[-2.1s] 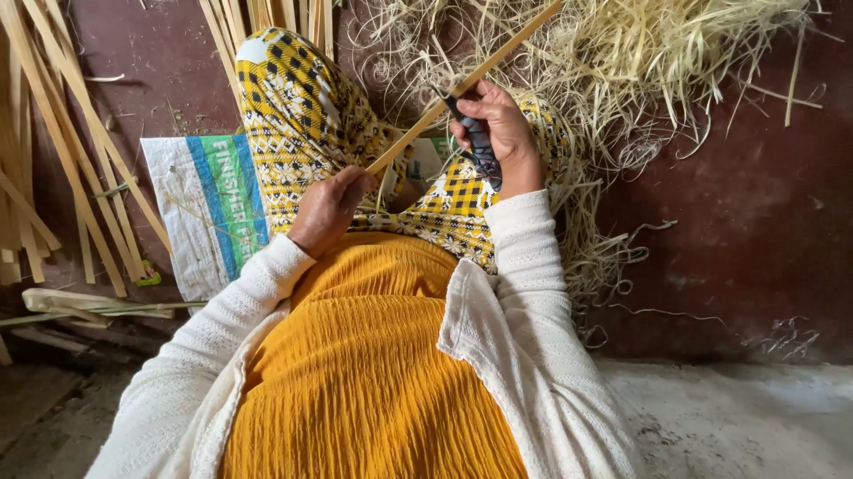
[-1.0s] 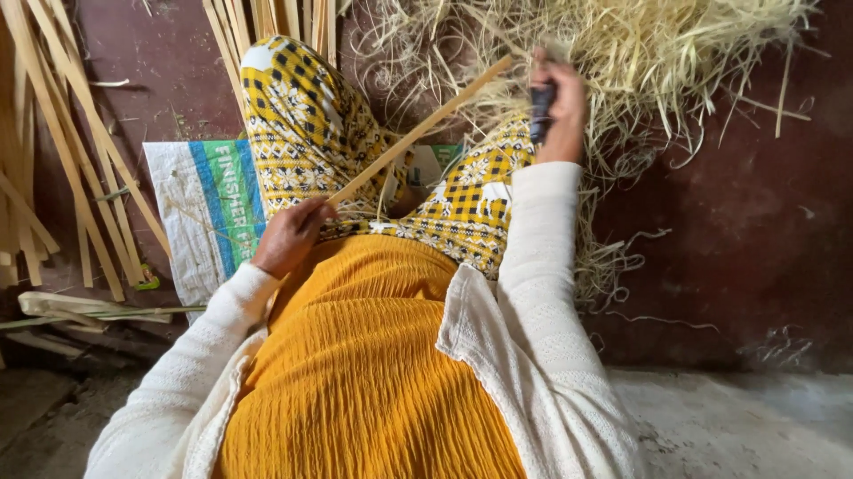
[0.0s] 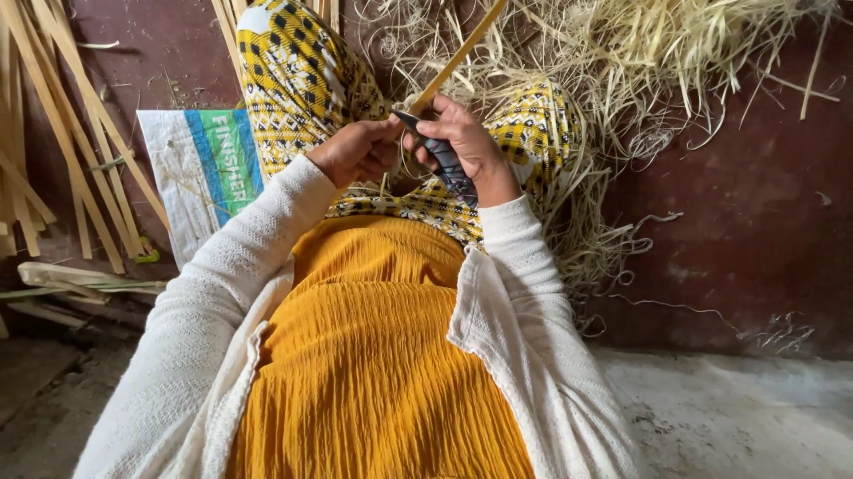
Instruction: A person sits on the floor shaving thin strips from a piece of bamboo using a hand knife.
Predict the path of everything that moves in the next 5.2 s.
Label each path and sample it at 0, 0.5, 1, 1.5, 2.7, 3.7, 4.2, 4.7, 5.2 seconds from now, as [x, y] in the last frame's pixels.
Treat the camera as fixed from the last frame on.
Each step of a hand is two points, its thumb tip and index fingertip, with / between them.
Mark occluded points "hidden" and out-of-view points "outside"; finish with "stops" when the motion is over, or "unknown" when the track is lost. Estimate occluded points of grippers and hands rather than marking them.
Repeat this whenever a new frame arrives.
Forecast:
knife with dark wrapped handle: [441, 154] [446, 153] [464, 144] [486, 130] [458, 135] [475, 128] [510, 98] [571, 88] [462, 143]
thin tan bamboo strip: [413, 110] [418, 112] [411, 129] [407, 138] [408, 114] [409, 120] [406, 131] [364, 135] [409, 121]
left hand: [395, 113]/[396, 141] [397, 121]/[402, 151] [386, 142]/[400, 170] [360, 168]/[375, 191] [378, 146]/[383, 159] [372, 164]/[376, 169] [367, 179]/[372, 176] [322, 175]/[346, 195] [362, 160]/[378, 189]
right hand: [418, 124]/[415, 105] [427, 126]/[422, 108] [446, 111]/[437, 93] [472, 94]/[470, 84] [442, 103]/[433, 83] [458, 95]/[453, 74] [502, 53]/[503, 38] [576, 33]/[583, 8] [444, 113]/[441, 86]

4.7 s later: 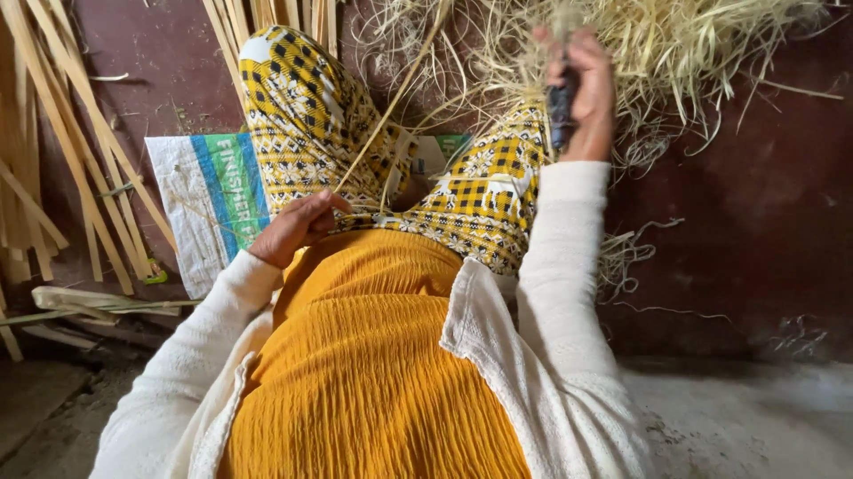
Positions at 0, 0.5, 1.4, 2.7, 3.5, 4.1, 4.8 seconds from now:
knife with dark wrapped handle: [561, 98] [456, 155] [483, 137] [474, 110] [436, 166] [474, 138] [515, 112]
thin tan bamboo strip: [363, 152] [404, 137] [406, 144] [390, 162] [392, 139] [400, 149] [386, 177]
left hand: [323, 192]/[347, 211] [361, 176]/[378, 203] [351, 189]/[372, 217] [340, 202]/[359, 231] [367, 155]/[381, 186] [366, 177]/[381, 208] [344, 208]/[363, 235]
right hand: [562, 46]/[567, 22] [438, 127]/[434, 102] [466, 103]/[458, 81] [463, 73]/[470, 62] [412, 130]/[402, 115] [458, 96]/[454, 82] [509, 61]/[504, 46]

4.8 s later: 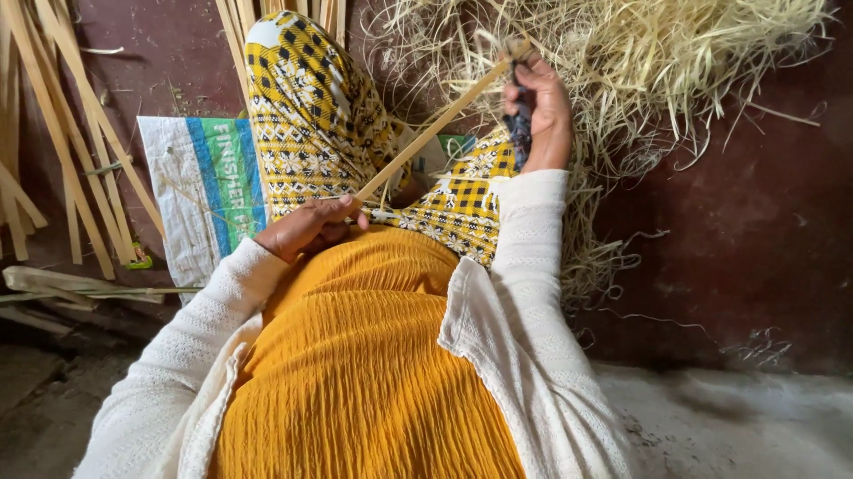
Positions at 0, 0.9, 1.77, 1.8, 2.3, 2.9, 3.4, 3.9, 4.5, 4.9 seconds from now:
knife with dark wrapped handle: [521, 114] [468, 158] [500, 139] [503, 137] [511, 123] [447, 153] [470, 139] [514, 126] [517, 124] [504, 125]
thin tan bamboo strip: [391, 169] [273, 47] [354, 106] [360, 105] [432, 107] [411, 114] [410, 127] [381, 167] [342, 170] [257, 99]
left hand: [348, 196]/[365, 225] [336, 52]/[331, 51] [312, 126]/[363, 145] [338, 136]/[380, 157] [383, 138]/[374, 147] [401, 128]/[404, 133] [389, 151]/[385, 159] [357, 178]/[365, 175] [335, 180]/[333, 177] [260, 145]/[258, 143]
right hand: [519, 63]/[515, 48] [460, 117]/[442, 88] [509, 93]/[501, 75] [513, 93]/[505, 76] [521, 71]/[517, 49] [428, 115]/[425, 101] [460, 99]/[455, 81] [520, 86]/[511, 71] [533, 84]/[532, 78] [515, 85]/[519, 81]

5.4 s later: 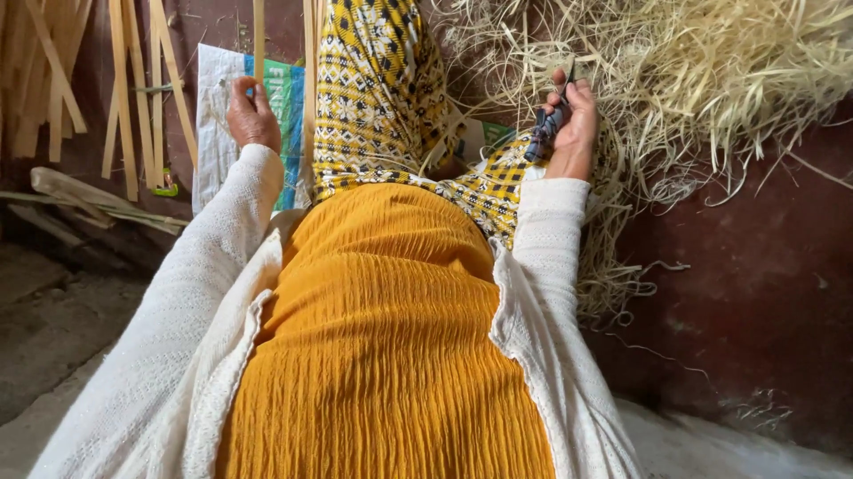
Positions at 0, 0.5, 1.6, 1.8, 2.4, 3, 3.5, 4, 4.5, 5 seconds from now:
knife with dark wrapped handle: [552, 117] [539, 135] [547, 116] [535, 125] [554, 133] [535, 129] [520, 146] [518, 145] [521, 143] [526, 138]
thin tan bamboo strip: [259, 53] outside stops
bamboo strip with green edge: hidden hidden [332, 19] [332, 9] [508, 88] [522, 81] [521, 84] [522, 89] [525, 89] [534, 89]
left hand: [259, 88]/[260, 87] [309, 104]/[315, 62] [327, 63]/[328, 45] [328, 53]/[325, 30] [443, 127]/[423, 153] [488, 89]/[502, 85] [506, 114]/[517, 77] [515, 119]/[528, 89] [520, 115]/[522, 106] [523, 110]/[516, 106]
right hand: [571, 79]/[572, 68] [553, 94]/[560, 68] [565, 74]/[564, 61] [553, 79]/[562, 79] [565, 89]/[561, 63] [543, 93]/[538, 90] [523, 108]/[530, 72] [524, 106]/[531, 78] [530, 107]/[534, 84] [539, 105]/[523, 107]

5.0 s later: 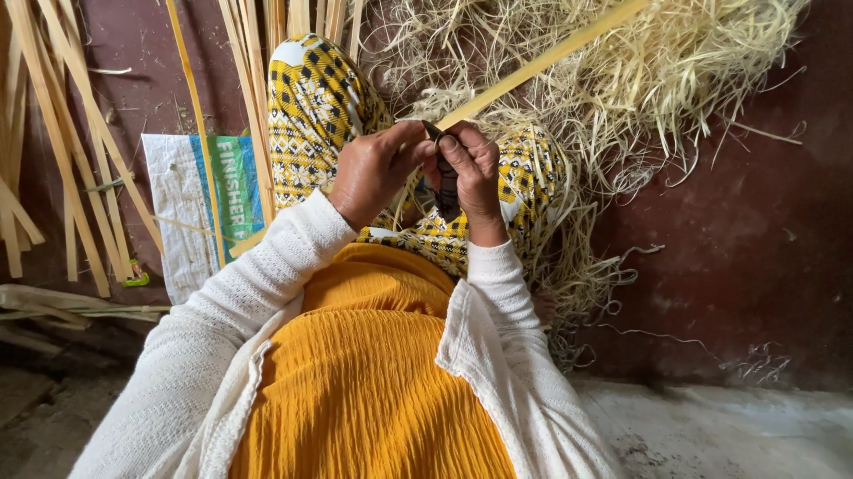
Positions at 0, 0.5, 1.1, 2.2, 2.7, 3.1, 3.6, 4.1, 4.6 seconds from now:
knife with dark wrapped handle: [446, 170] [475, 160] [497, 153] [444, 183] [474, 166] [501, 161] [543, 157] [435, 185] [424, 188]
bamboo strip with green edge: [441, 125] [405, 156] [359, 182] [428, 140] [413, 165] [386, 188] [350, 186] [402, 137] [402, 136]
left hand: [434, 147]/[429, 144] [401, 166]/[399, 159] [363, 185]/[362, 174] [405, 163]/[413, 144] [396, 184]/[403, 167] [371, 209]/[380, 189] [343, 208]/[355, 192] [394, 149]/[403, 142] [408, 165]/[402, 156]
right hand: [449, 139]/[436, 143] [485, 125]/[476, 132] [513, 116]/[505, 123] [443, 147]/[441, 121] [487, 137]/[488, 103] [518, 130]/[520, 98] [576, 114]/[585, 74] [426, 149]/[429, 119] [413, 156]/[421, 114]

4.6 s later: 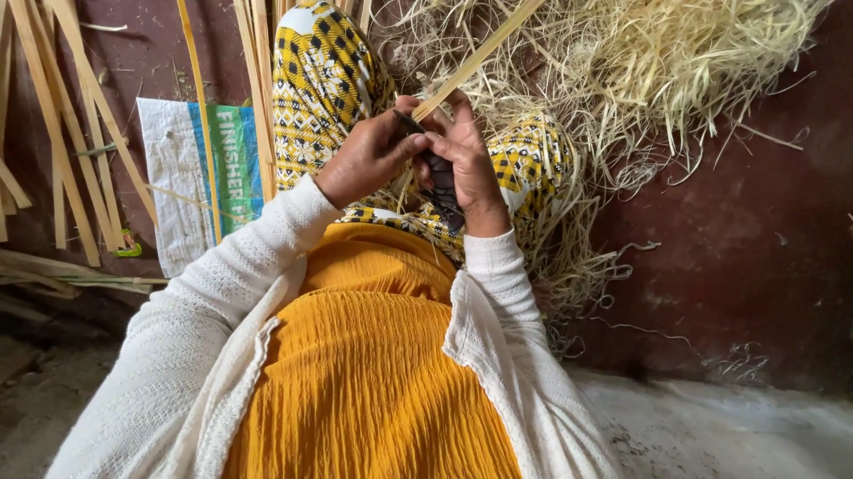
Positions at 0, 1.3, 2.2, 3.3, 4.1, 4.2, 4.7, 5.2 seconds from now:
knife with dark wrapped handle: [439, 170] [511, 133] [434, 164] [437, 167] [485, 140] [511, 131] [517, 145] [444, 166]
bamboo strip with green edge: [420, 113] [361, 161] [425, 111] [421, 115] [402, 148] [391, 159] [375, 128] [428, 115]
left hand: [426, 145]/[419, 135] [371, 161]/[344, 188] [419, 135]/[414, 147] [428, 136]/[405, 154] [410, 152]/[386, 183] [394, 162]/[397, 183] [369, 135]/[363, 167] [426, 131]/[425, 110]
right hand: [429, 135]/[441, 91] [517, 94]/[517, 81] [429, 129]/[434, 78] [429, 129]/[426, 118] [481, 100]/[485, 92] [512, 93]/[512, 83] [520, 94]/[524, 57] [430, 134]/[441, 84]

